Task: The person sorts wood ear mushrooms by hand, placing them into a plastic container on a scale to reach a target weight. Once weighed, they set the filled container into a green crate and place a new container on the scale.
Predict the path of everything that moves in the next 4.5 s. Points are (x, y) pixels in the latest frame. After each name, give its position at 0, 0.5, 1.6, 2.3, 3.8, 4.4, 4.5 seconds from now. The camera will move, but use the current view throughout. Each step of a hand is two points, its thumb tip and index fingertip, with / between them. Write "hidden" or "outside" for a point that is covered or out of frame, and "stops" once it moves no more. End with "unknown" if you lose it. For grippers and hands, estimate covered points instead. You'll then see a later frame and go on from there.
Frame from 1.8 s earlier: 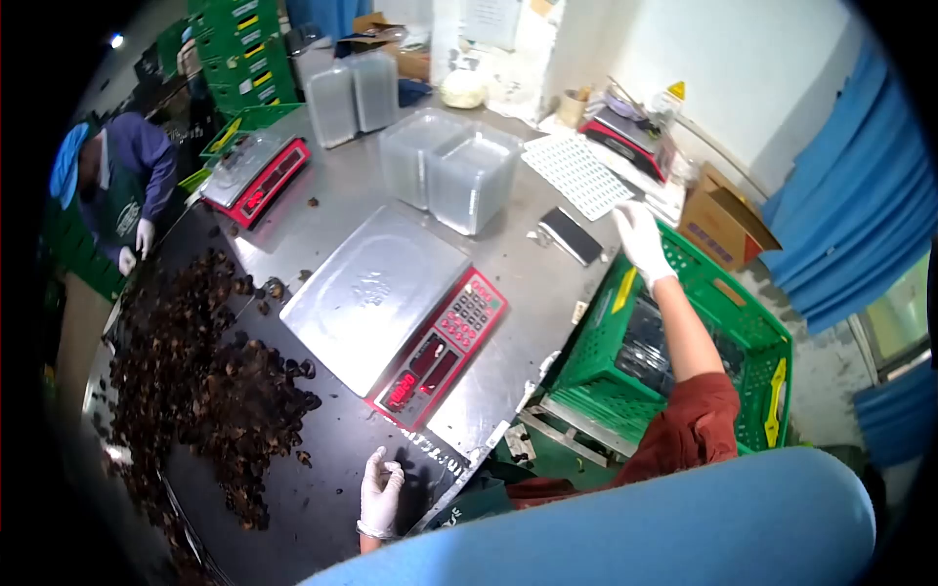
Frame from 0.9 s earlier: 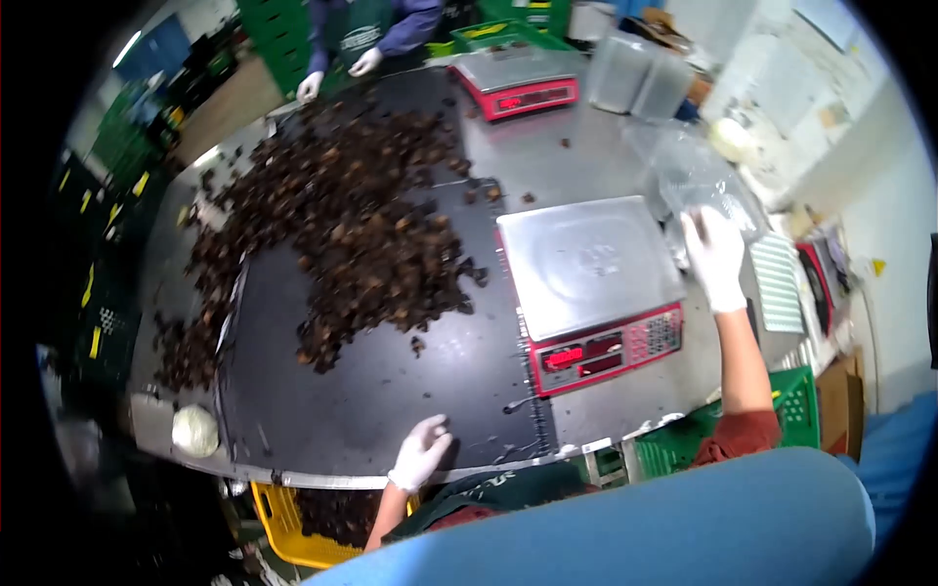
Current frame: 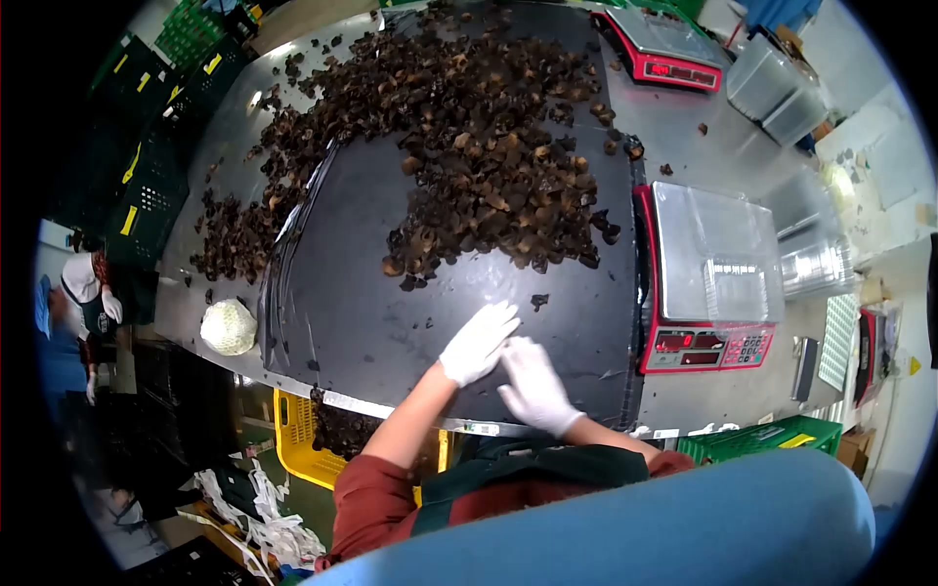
large handful of wood ear mushrooms: hidden hidden hidden hidden (530, 367) (523, 375) (509, 375)
left hand: (504, 346)/(515, 321) (347, 383)/(338, 366) (382, 242)/(369, 224) (447, 251)/(425, 220) (468, 417)/(423, 384) (355, 401)/(343, 394) (418, 395)/(386, 367)
right hand: (502, 390)/(506, 350) (477, 335)/(481, 308) (600, 202)/(603, 190) (539, 240)/(553, 208) (587, 362)/(584, 343) (536, 400)/(531, 348) (508, 399)/(488, 341)

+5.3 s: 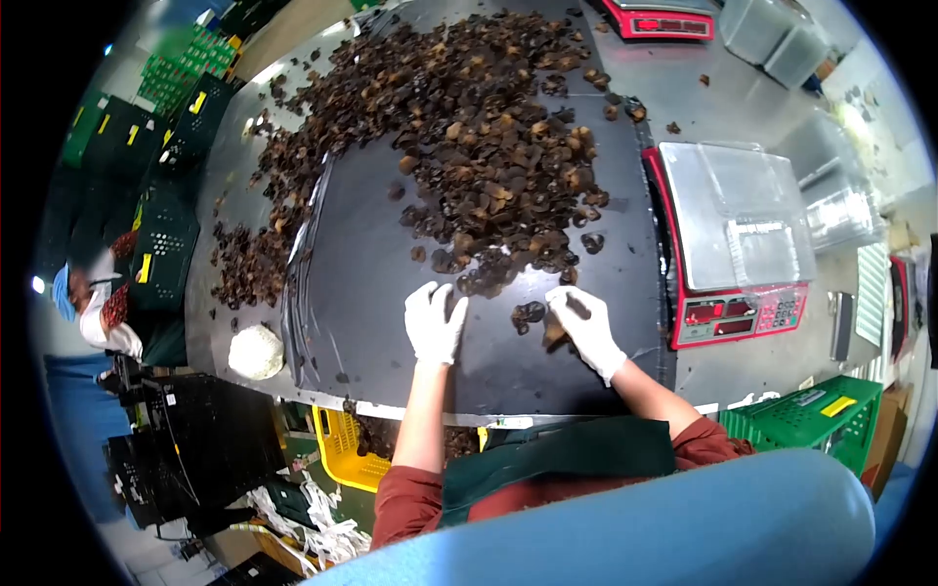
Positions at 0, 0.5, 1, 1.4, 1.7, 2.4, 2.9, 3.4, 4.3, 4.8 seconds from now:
large handful of wood ear mushrooms: (561, 321) (689, 316) (769, 255) (768, 261) (768, 261) (768, 261) (768, 261) (768, 261) (768, 261) hidden
handful of wood ear mushrooms: hidden hidden hidden hidden hidden (530, 315) (523, 313) (581, 302) (782, 253) (774, 259)
small handful of wood ear mushrooms: hidden hidden hidden hidden (461, 344) (495, 366) (442, 324) (445, 323) (509, 357) (601, 304)
left hand: (463, 301)/(446, 288) (460, 344)/(448, 331) (464, 337)/(453, 332) (515, 313)/(512, 288) (468, 340)/(458, 316) (508, 362)/(491, 354) (450, 326)/(436, 314) (454, 322)/(445, 311) (525, 357)/(518, 346) (624, 313)/(617, 295)
right hand: (550, 303)/(551, 303) (707, 301)/(684, 286) (773, 265)/(789, 227) (557, 262)/(559, 226) (546, 358)/(532, 341) (531, 331)/(521, 309) (519, 327)/(505, 300) (566, 304)/(569, 297) (775, 267)/(782, 256) (809, 265)/(811, 247)

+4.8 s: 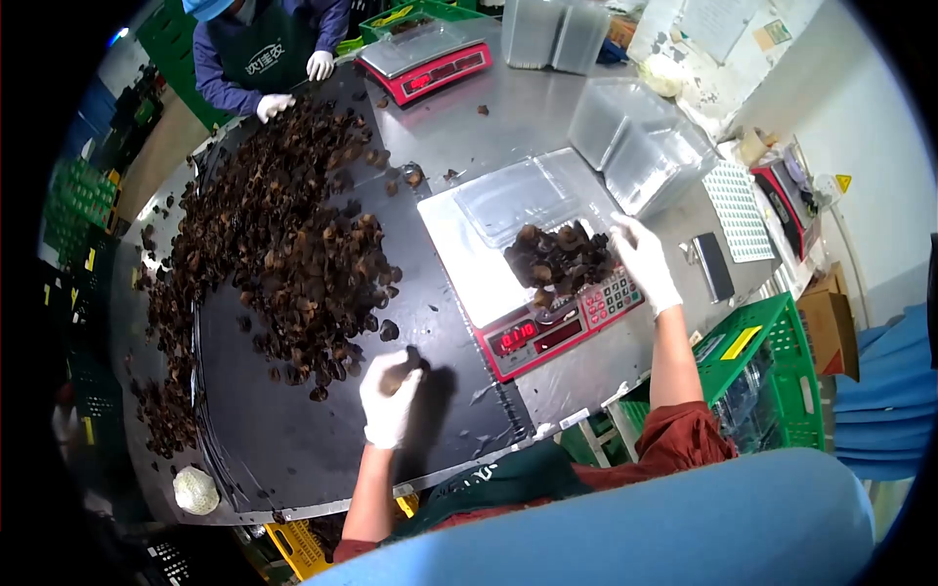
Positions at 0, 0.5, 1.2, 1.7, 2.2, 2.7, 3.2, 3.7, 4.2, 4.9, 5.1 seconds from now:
clear plastic clamshell container: (539, 233) (517, 254) stops
small handful of wood ear mushrooms: (400, 372) (530, 271) (488, 275) hidden hidden hidden hidden hidden hidden hidden hidden
few wood ear mushroom pieces: hidden hidden (401, 370) (380, 380) (399, 366) (372, 366) (456, 308) hidden hidden hidden hidden
brown wood ear mushroom piece: hidden hidden hidden hidden hidden hidden hidden hidden (345, 369) (419, 415) (406, 437)
left hand: (420, 373)/(406, 360) (553, 292)/(539, 247) (453, 402)/(452, 383) (384, 382)/(375, 371) (406, 376)/(392, 354) (384, 361)/(373, 351) (467, 323)/(450, 291) (364, 362)/(348, 346) (356, 374)/(346, 368) (435, 419)/(437, 409) (411, 435)/(418, 434)
right hand: (615, 239)/(612, 220) (579, 290)/(584, 258) (588, 292)/(578, 280) (392, 343)/(385, 336) (407, 344)/(401, 333) (404, 426)/(393, 420) (501, 406)/(492, 401) (578, 318)/(571, 303) (529, 292)/(531, 288) (443, 420)/(444, 409) (420, 431)/(418, 433)

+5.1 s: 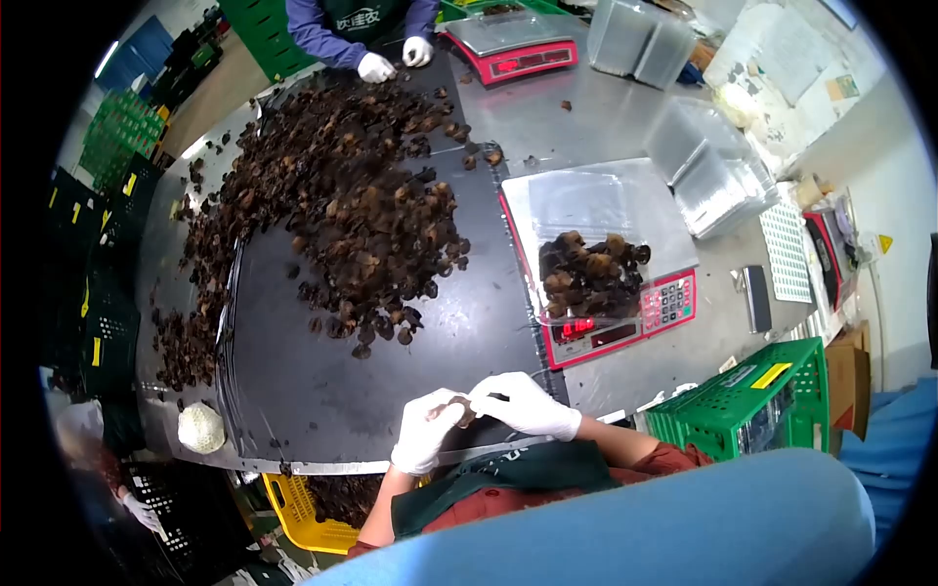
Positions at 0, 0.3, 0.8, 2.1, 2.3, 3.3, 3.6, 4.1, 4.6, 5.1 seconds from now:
brown wood ear mushroom piece: (459, 407) (433, 425) hidden hidden hidden hidden hidden hidden hidden hidden
dark wood ear mushroom piece: hidden hidden hidden hidden hidden hidden (628, 259) (669, 245) hidden hidden
left hand: (465, 406)/(471, 406) (428, 424)/(439, 418) (333, 471)/(313, 448) (388, 334)/(369, 316) (392, 332)/(388, 326) (426, 296)/(408, 271) (402, 346)/(383, 326) (387, 360)/(371, 342) (309, 372)/(289, 354) (348, 378)/(330, 357)
right hand: (477, 403)/(472, 405) (444, 415)/(438, 414) (412, 318)/(407, 304) (423, 390)/(417, 384) (459, 401)/(453, 394) (670, 301)/(670, 290) (625, 259)/(639, 263) (669, 258)/(676, 260) (409, 468)/(398, 454) (401, 333)/(384, 319)

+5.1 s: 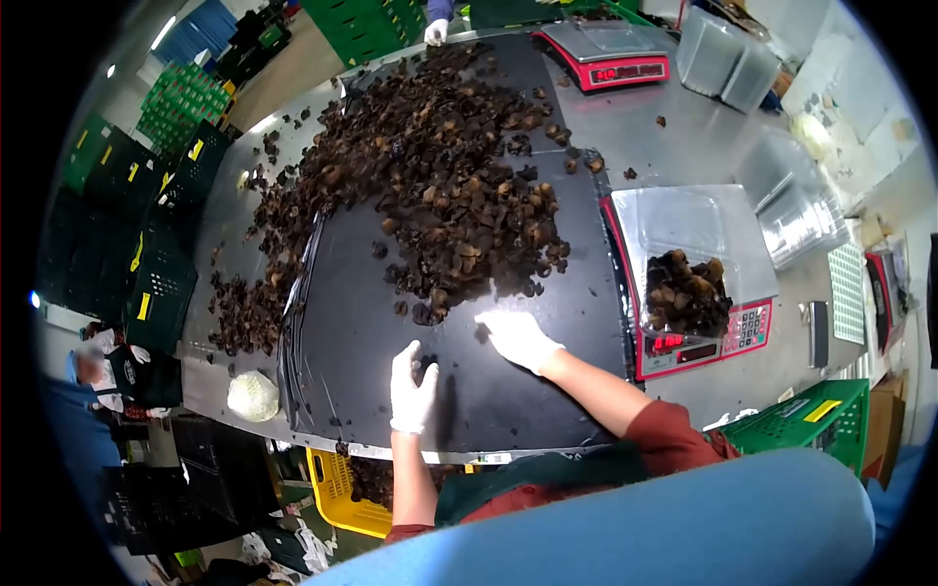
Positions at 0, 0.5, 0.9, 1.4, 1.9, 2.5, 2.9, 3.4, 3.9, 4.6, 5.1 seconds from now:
clear plastic clamshell container: (684, 264) (684, 264) (684, 264) (688, 267) (693, 304) (693, 386) (716, 428) (802, 506) (780, 472) (773, 471) (783, 471)
left hand: (434, 366)/(416, 343) (491, 361)/(482, 334) (542, 355)/(534, 325) (645, 319)/(637, 308) (642, 341)/(640, 327) (656, 391)/(668, 336) (691, 428)/(705, 399) (690, 440)/(711, 409) (667, 411)/(683, 377) (665, 401)/(676, 370) (675, 402)/(684, 373)
right hand: (493, 328)/(478, 312) (709, 318)/(713, 290) (766, 304)/(776, 281) (734, 236)/(734, 221) (734, 349)/(733, 335) (738, 401)/(741, 395) (747, 467)/(776, 420) (814, 526)/(805, 525) (779, 482)/(762, 510) (789, 480)/(773, 485) (765, 474)/(771, 468)

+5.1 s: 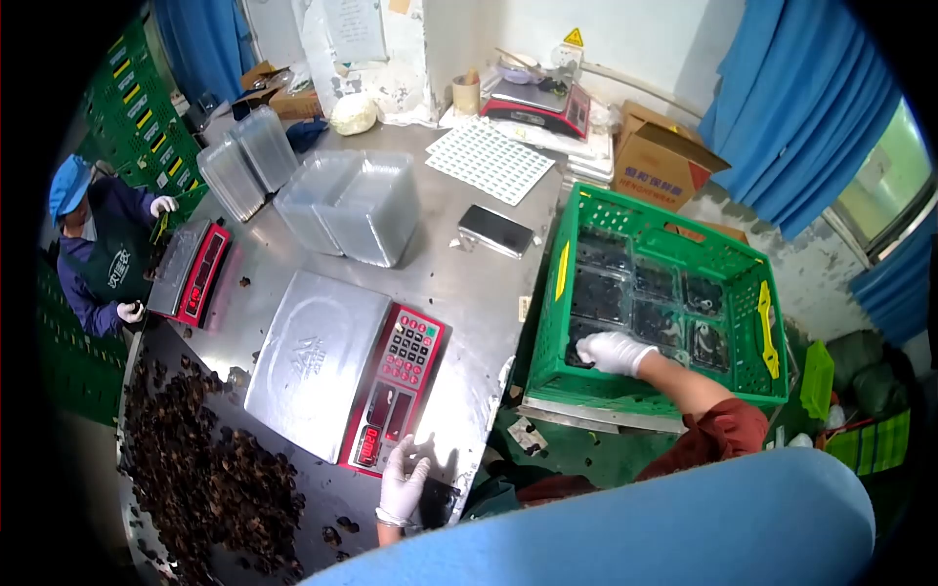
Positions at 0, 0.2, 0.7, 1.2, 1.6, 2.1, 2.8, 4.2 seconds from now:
clear plastic clamshell container: (350, 186) (350, 186) (350, 186) (351, 196) (285, 291) (307, 367) (307, 367) (302, 352)
left hand: (427, 462)/(409, 437) (428, 462)/(411, 438) (396, 496)/(377, 478) (396, 555)/(383, 549) (345, 549)/(315, 549) (324, 572)/(321, 564) outside (283, 573)/(275, 573)
right hand: (589, 367)/(588, 357) (584, 368)/(586, 361) (377, 216)/(378, 205) (365, 213)/(377, 196) (326, 356)/(324, 347) (363, 525)/(337, 519) outside (317, 378)/(309, 363)

